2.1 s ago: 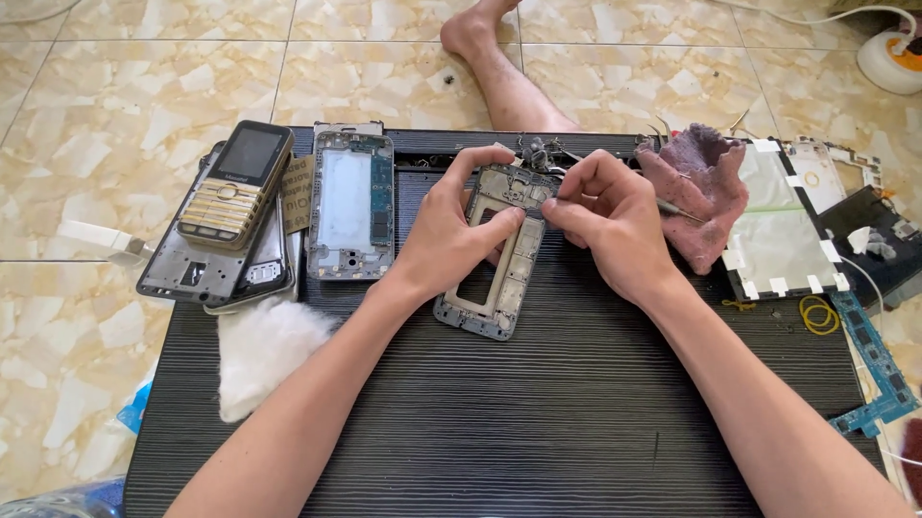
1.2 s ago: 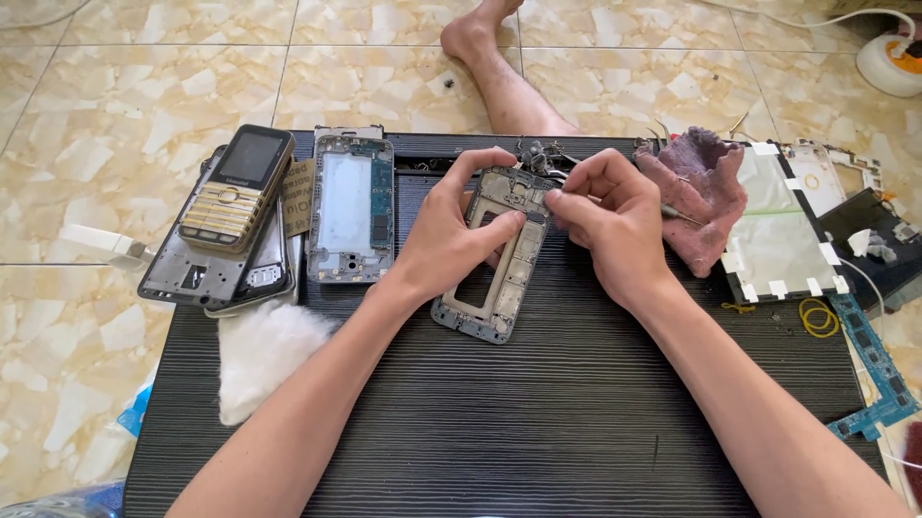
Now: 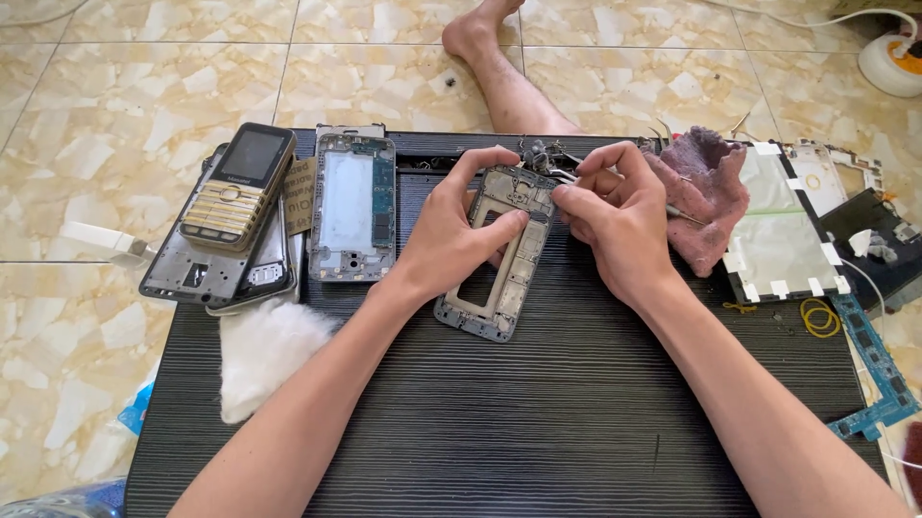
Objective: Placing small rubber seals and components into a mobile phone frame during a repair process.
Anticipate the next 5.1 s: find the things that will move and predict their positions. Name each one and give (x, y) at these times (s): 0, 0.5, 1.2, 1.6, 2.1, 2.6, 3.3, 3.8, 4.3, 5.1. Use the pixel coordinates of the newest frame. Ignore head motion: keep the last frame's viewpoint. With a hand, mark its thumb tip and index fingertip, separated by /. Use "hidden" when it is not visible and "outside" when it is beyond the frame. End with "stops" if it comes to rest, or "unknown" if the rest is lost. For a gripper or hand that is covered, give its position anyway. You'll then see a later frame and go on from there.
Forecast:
left hand: (513, 215)/(517, 155) (512, 214)/(515, 154) (513, 211)/(514, 151) (513, 209)/(511, 151) (513, 208)/(508, 150) (513, 207)/(508, 149) (510, 205)/(505, 148) stops
right hand: (561, 189)/(585, 170) (552, 199)/(580, 180) (566, 184)/(575, 174) (560, 190)/(564, 176) (556, 197)/(578, 181) (551, 206)/(572, 186) (552, 203)/(556, 187) (548, 211)/(573, 190) (541, 229)/(564, 209) (547, 212)/(574, 201)

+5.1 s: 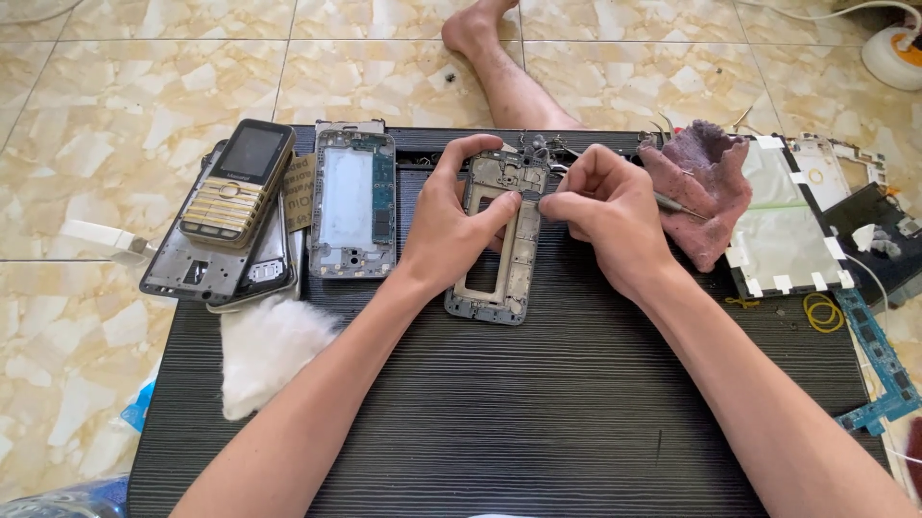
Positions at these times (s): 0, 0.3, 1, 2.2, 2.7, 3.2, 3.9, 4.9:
left hand: (509, 196)/(502, 138) (510, 196)/(503, 138) (512, 198)/(505, 140) (513, 198)/(506, 141) (513, 201)/(506, 143) (495, 183)/(476, 133) (494, 179)/(471, 129) (500, 184)/(476, 131)
right hand: (547, 208)/(574, 196) (544, 210)/(575, 199) (547, 206)/(580, 202) (532, 207)/(567, 201) (532, 207)/(570, 200) (540, 207)/(579, 199) (526, 223)/(557, 212) (536, 225)/(551, 210)

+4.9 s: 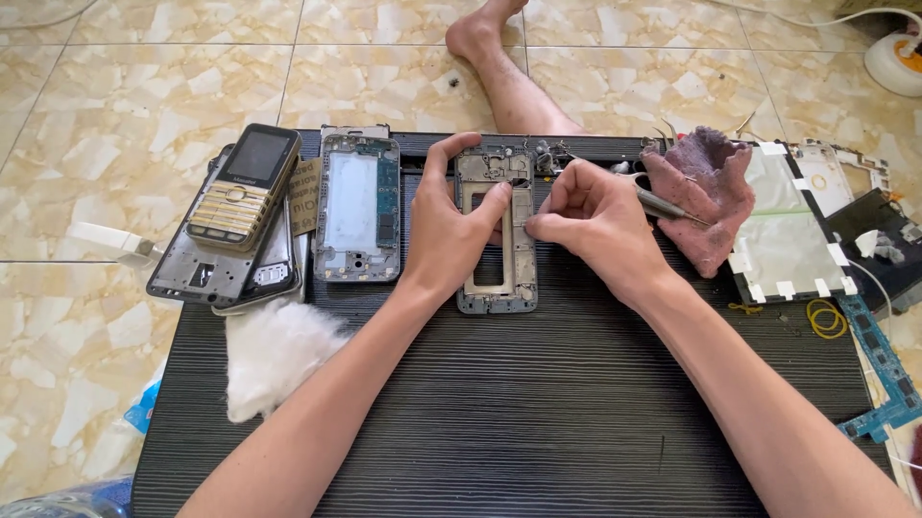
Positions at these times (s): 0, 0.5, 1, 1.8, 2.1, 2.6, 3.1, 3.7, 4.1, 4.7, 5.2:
left hand: (502, 187)/(479, 134) (501, 185)/(480, 135) (500, 183)/(479, 133) (502, 186)/(481, 135) (502, 186)/(481, 134) (503, 185)/(482, 134) (500, 184)/(476, 133) (504, 184)/(478, 131) (506, 193)/(481, 118) (513, 188)/(491, 111) (518, 196)/(506, 124)
right hand: (537, 227)/(553, 213) (538, 218)/(566, 202) (549, 208)/(578, 195) (542, 222)/(569, 206) (534, 227)/(563, 212) (533, 221)/(565, 207) (536, 217)/(550, 208) (535, 222)/(534, 212) (537, 230)/(529, 212) (546, 226)/(533, 209) (539, 225)/(527, 222)

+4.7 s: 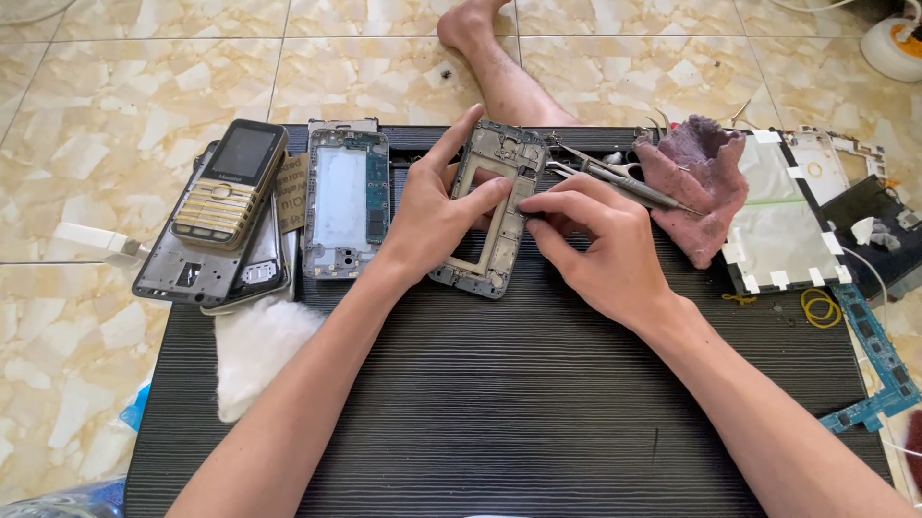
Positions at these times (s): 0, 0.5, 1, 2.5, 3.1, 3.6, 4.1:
left hand: (503, 182)/(480, 105) (509, 190)/(495, 118) (508, 197)/(494, 125) stops
right hand: (537, 219)/(523, 203) (530, 219)/(517, 216) stops

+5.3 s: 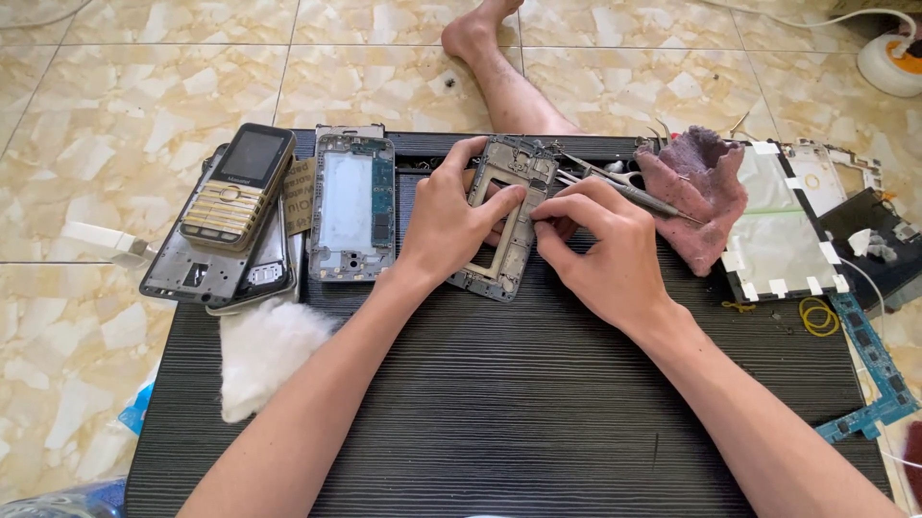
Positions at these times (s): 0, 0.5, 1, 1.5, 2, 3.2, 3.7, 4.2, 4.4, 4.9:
gray metal phone midframe: (501, 219) (500, 221) (501, 221) (498, 212) (484, 201) (488, 205) (486, 202) (491, 201) (493, 203) (499, 207)
left hand: (515, 192)/(484, 145) (517, 194)/(486, 150) (519, 193)/(487, 149) (510, 183)/(480, 141) (476, 164)/(436, 158) (481, 167)/(448, 165) (471, 166)/(439, 163) (490, 167)/(460, 146) (497, 170)/(465, 141) (507, 176)/(478, 145)

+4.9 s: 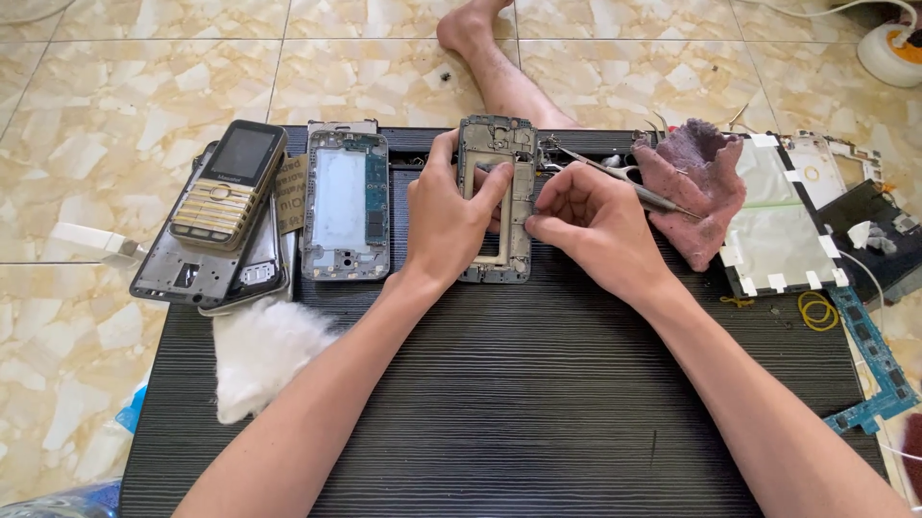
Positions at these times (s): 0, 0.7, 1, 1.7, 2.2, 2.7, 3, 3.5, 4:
right hand: (533, 224)/(537, 206) (543, 214)/(561, 195) (536, 225)/(554, 205) (539, 224)/(556, 207) (539, 220)/(560, 204) (537, 225)/(558, 211) (534, 225)/(559, 209) (533, 226)/(560, 213) (543, 222)/(538, 212)

